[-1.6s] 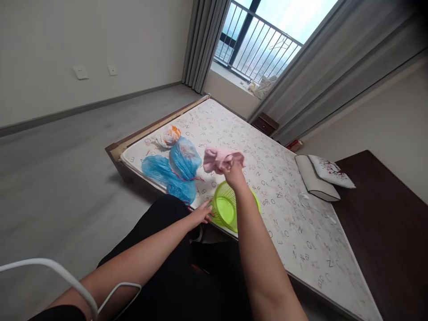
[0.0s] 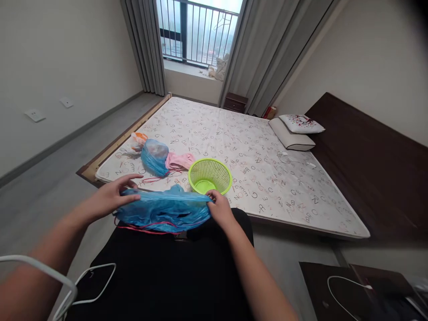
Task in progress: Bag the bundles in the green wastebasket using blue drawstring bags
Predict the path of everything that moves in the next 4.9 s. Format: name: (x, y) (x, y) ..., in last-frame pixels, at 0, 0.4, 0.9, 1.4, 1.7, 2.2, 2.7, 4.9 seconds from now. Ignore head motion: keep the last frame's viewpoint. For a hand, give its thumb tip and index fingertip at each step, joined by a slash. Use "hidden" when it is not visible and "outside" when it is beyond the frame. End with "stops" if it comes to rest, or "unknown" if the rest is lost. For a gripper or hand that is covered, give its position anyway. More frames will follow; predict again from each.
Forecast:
blue drawstring bag: (166, 210) (173, 208) (168, 207) (175, 207) (173, 211) (191, 216) (192, 210) (225, 175)
right hand: (209, 202)/(204, 197) (214, 198)/(215, 196) (203, 194)/(205, 188) (187, 214)/(189, 197) (191, 207)/(193, 201) (218, 208)/(209, 197) (214, 199)/(214, 194) (240, 199)/(238, 194)

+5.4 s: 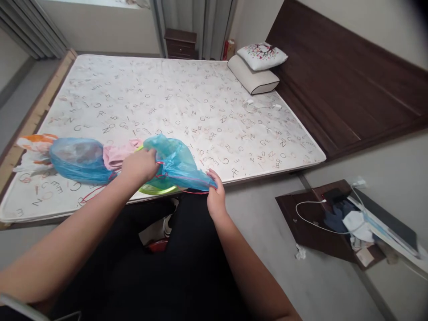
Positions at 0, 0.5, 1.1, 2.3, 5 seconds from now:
blue drawstring bag: (175, 165) (172, 173) (158, 169) (155, 176) (160, 181)
right hand: (209, 185)/(207, 173) (202, 179)/(201, 174) (208, 171)/(210, 169) (187, 167)/(183, 162) (136, 185)/(142, 183)

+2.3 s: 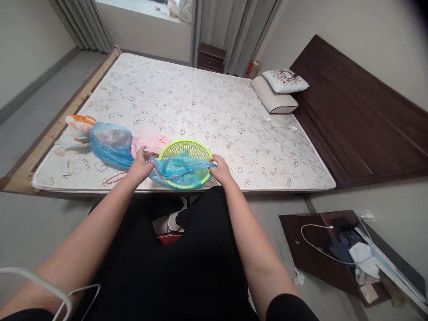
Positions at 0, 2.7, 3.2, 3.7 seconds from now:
green wastebasket: (185, 163) (181, 176) (182, 178) (178, 168)
left hand: (155, 164)/(148, 147) (161, 186)/(159, 174) (168, 187)/(161, 175) (157, 176)/(157, 169)
right hand: (211, 168)/(208, 162) (162, 176)/(166, 174) (171, 166)/(170, 169) (224, 202)/(222, 197)

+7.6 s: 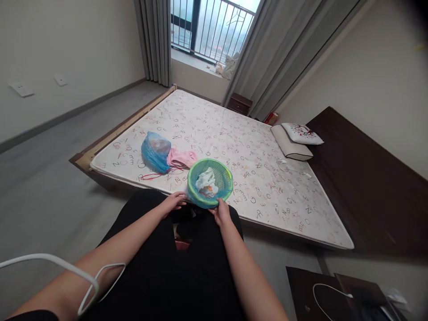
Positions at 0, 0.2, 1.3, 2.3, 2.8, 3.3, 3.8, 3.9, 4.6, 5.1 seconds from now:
green wastebasket: (209, 184) (212, 188) (184, 194) (194, 196) (201, 191) (205, 191) (204, 204) (202, 209) (210, 202) (220, 191)
blue drawstring bag: (209, 186) (212, 190) (185, 196) (186, 196) (201, 189) (208, 188) (210, 197) (206, 200) (215, 197) (207, 183)
left hand: (188, 195)/(186, 194) (192, 201)/(189, 197) (187, 202)/(189, 193) (203, 213)/(204, 203) (209, 211)/(216, 197) (220, 208)/(225, 207) (201, 170)/(201, 173) (198, 168)/(197, 171) (193, 153)/(193, 159) (165, 147)/(168, 147)
right hand: (216, 197)/(217, 196) (211, 205)/(209, 202) (198, 212)/(205, 200) (207, 203)/(207, 203) (224, 203)/(227, 202) (223, 206)/(222, 198) (220, 208)/(220, 197) (219, 208)/(217, 199) (226, 211)/(226, 203) (231, 204)/(241, 196)

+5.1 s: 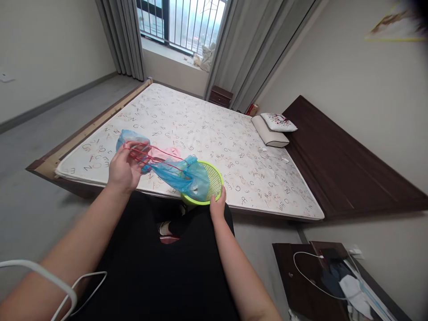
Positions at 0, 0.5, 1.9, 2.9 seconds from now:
green wastebasket: (203, 184) (203, 181) (198, 176) (198, 176)
blue drawstring bag: (185, 177) (184, 179) (191, 181) (189, 186)
left hand: (132, 143)/(137, 143) (140, 147)/(133, 123) (139, 130)/(131, 107) (166, 165)/(161, 139)
right hand: (214, 195)/(223, 186) (205, 191)/(211, 177) (166, 176)/(163, 171) (217, 160)/(215, 158)

